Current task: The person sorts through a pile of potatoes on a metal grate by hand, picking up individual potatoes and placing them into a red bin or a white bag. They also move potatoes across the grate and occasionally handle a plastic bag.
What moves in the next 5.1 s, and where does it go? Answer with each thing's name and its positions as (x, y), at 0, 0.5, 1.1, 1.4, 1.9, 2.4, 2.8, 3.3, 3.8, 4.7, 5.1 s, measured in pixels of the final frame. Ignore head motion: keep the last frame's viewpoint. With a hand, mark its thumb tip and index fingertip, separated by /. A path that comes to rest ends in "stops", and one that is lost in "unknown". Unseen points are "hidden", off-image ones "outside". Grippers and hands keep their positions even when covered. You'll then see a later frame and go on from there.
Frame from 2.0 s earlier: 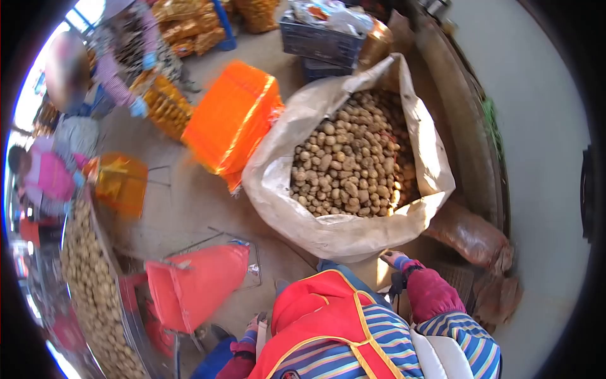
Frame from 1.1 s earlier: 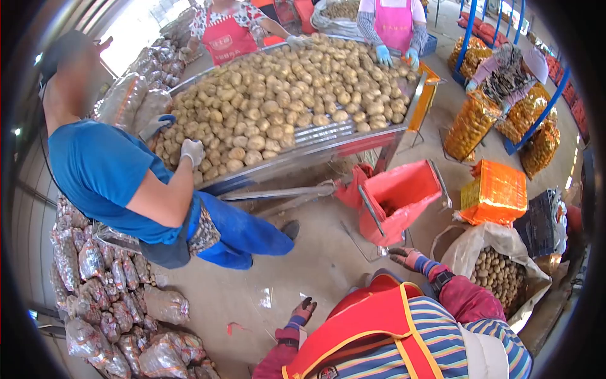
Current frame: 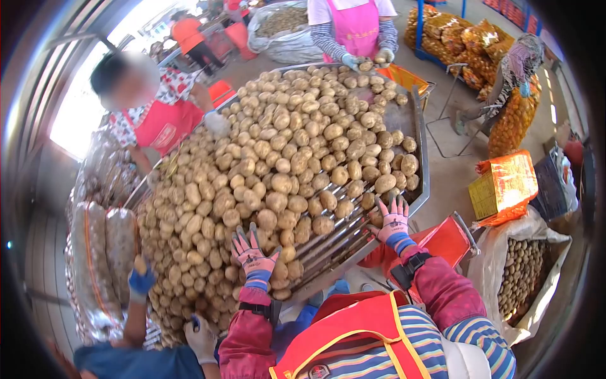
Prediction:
small oval potato: hidden hidden hidden hidden hidden hidden hidden (235, 196) (242, 183) (309, 211) (388, 239)
blemished brown potato: hidden hidden hidden hidden hidden hidden hidden (327, 240) (341, 226) (327, 202) (405, 239)
left hand: (277, 253)/(249, 228) (308, 226)/(310, 194) (329, 214)/(330, 187) (244, 250)/(222, 226) (297, 230)/(296, 203) (275, 288)/(261, 260) (274, 283)/(260, 254) (239, 205)/(228, 189) (241, 185)/(236, 175) (296, 230)/(288, 200) (277, 254)/(273, 225)
right hand: (371, 229)/(380, 200) (360, 189)/(369, 162) (367, 158)/(371, 139) (365, 226)/(369, 201) (363, 225)/(367, 200) (303, 252)/(291, 242) (299, 248)/(294, 244) (335, 250)/(321, 233) (344, 240)/(344, 216) (338, 198)/(314, 199) (414, 243)/(399, 231)

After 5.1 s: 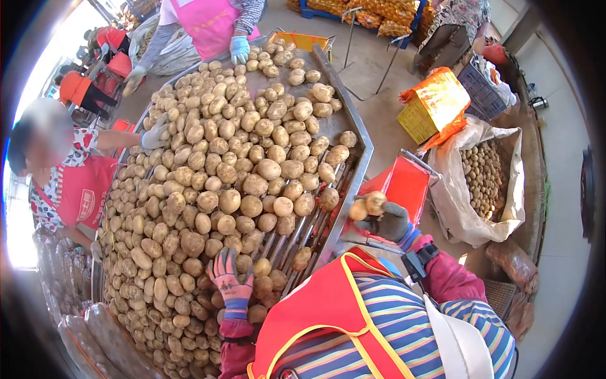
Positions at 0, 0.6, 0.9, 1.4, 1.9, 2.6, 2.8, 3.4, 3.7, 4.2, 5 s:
left hand: (253, 277)/(234, 252) (260, 269)/(238, 251) (259, 268)/(237, 250) (282, 250)/(266, 221) (272, 173)/(266, 144) (245, 194)/(234, 172) (264, 226)/(251, 196) (284, 304)/(257, 284) (283, 305)/(253, 289) (283, 294)/(264, 276) (266, 276)/(230, 265)
right hand: (387, 203)/(365, 196) (362, 196)/(365, 177) (311, 207)/(302, 174) (286, 156)/(273, 126) (293, 136)/(289, 113) (322, 180)/(318, 157) (322, 179)/(318, 156) (312, 201)/(301, 178) (302, 273)/(274, 271) (297, 191)/(280, 172) (312, 232)/(294, 210)

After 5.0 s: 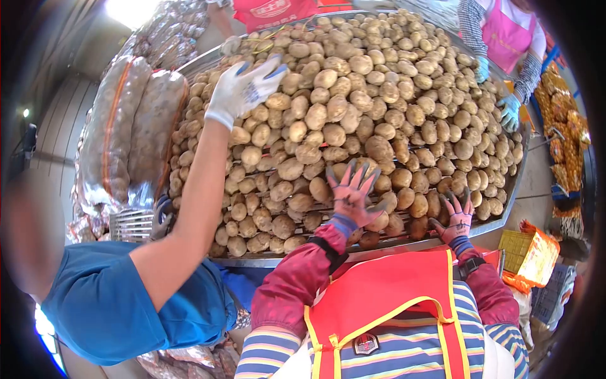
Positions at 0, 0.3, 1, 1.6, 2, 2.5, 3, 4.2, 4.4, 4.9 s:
left hand: (384, 209)/(375, 171) (361, 248)/(347, 210) (384, 246)/(389, 208) (405, 181)/(412, 150) (421, 162)/(432, 132) (425, 158)/(437, 129) (427, 154)/(438, 127) (428, 181)/(438, 149) (406, 223)/(422, 194) (436, 169)/(445, 144)
right hand: (434, 222)/(445, 196) (434, 222)/(445, 195) (434, 224)/(446, 199) (439, 190)/(456, 158) (463, 151)/(464, 126) (472, 121)/(482, 104) (466, 209)/(488, 196) (438, 229)/(455, 200) (442, 217)/(458, 190) (459, 184)/(468, 156)

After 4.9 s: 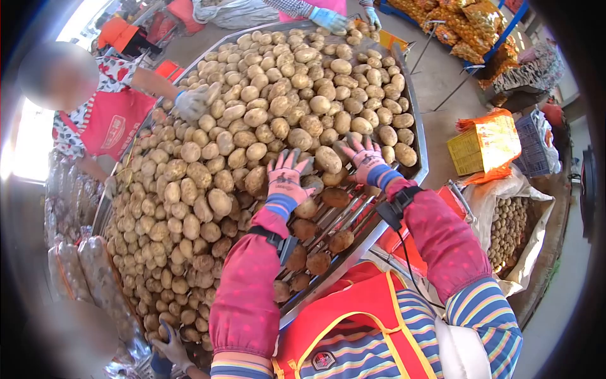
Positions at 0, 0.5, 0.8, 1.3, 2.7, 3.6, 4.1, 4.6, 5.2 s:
left hand: (313, 190)/(307, 159) (319, 274)/(312, 244) (322, 281)/(309, 251) (321, 275)/(301, 248) (315, 201)/(298, 163) (311, 110)/(310, 86) (297, 186)/(289, 153) (298, 179)/(292, 148) (304, 262)/(296, 236)
right hand: (349, 179)/(341, 145) (341, 258)/(328, 241) (364, 212)/(358, 196) (337, 254)/(317, 241) (374, 194)/(378, 170) (337, 111)/(330, 92) (348, 206)/(349, 167) (333, 168)/(337, 145) (340, 165)/(338, 144)

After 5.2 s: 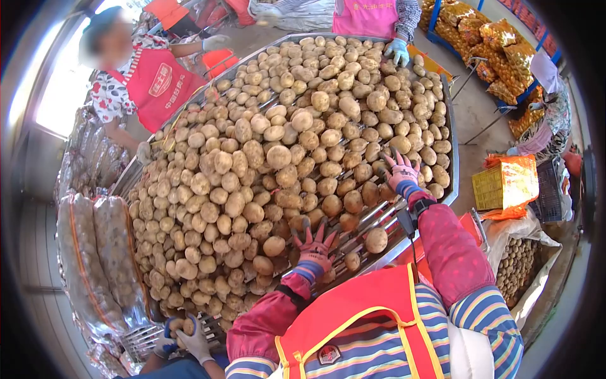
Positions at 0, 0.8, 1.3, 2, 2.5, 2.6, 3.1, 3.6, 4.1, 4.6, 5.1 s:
small round potato: hidden hidden hidden (400, 229) (410, 211) (409, 213) (391, 228) (393, 227) (391, 228) hidden hidden
left hand: (335, 259)/(333, 233) (339, 221)/(341, 197) (315, 181)/(320, 164) (332, 239)/(325, 215) (320, 220)/(300, 192) (332, 226)/(317, 196) (346, 258)/(353, 239) (313, 213)/(287, 185) (333, 214)/(319, 174) (349, 158)/(344, 123) (372, 121)/(371, 93)
right hand: (384, 175)/(385, 156) (384, 231)/(384, 210) (388, 225)/(393, 206) (357, 239)/(354, 216) (404, 205)/(408, 195) (402, 210)/(407, 198) (386, 234)/(391, 212) (388, 231)/(393, 210) (386, 233)/(389, 212) stops

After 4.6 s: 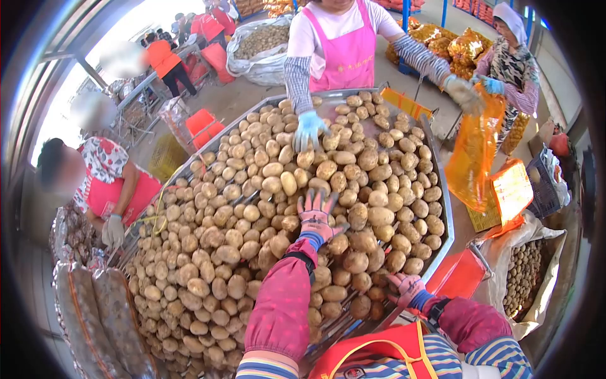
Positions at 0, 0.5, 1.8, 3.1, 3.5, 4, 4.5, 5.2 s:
left hand: (342, 229)/(333, 194) (360, 185)/(356, 156) (333, 308)/(328, 280) (362, 317)/(369, 283) (359, 260)/(359, 224) (342, 200)/(331, 172) (322, 264)/(307, 245) (312, 329)/(286, 311)
right hand: (387, 297)/(388, 275) (389, 297)/(390, 278) (408, 267)/(397, 263) (396, 276)/(397, 252) (383, 237)/(381, 217) (378, 172)/(383, 156) (346, 317)/(334, 319) (340, 298)/(323, 282)

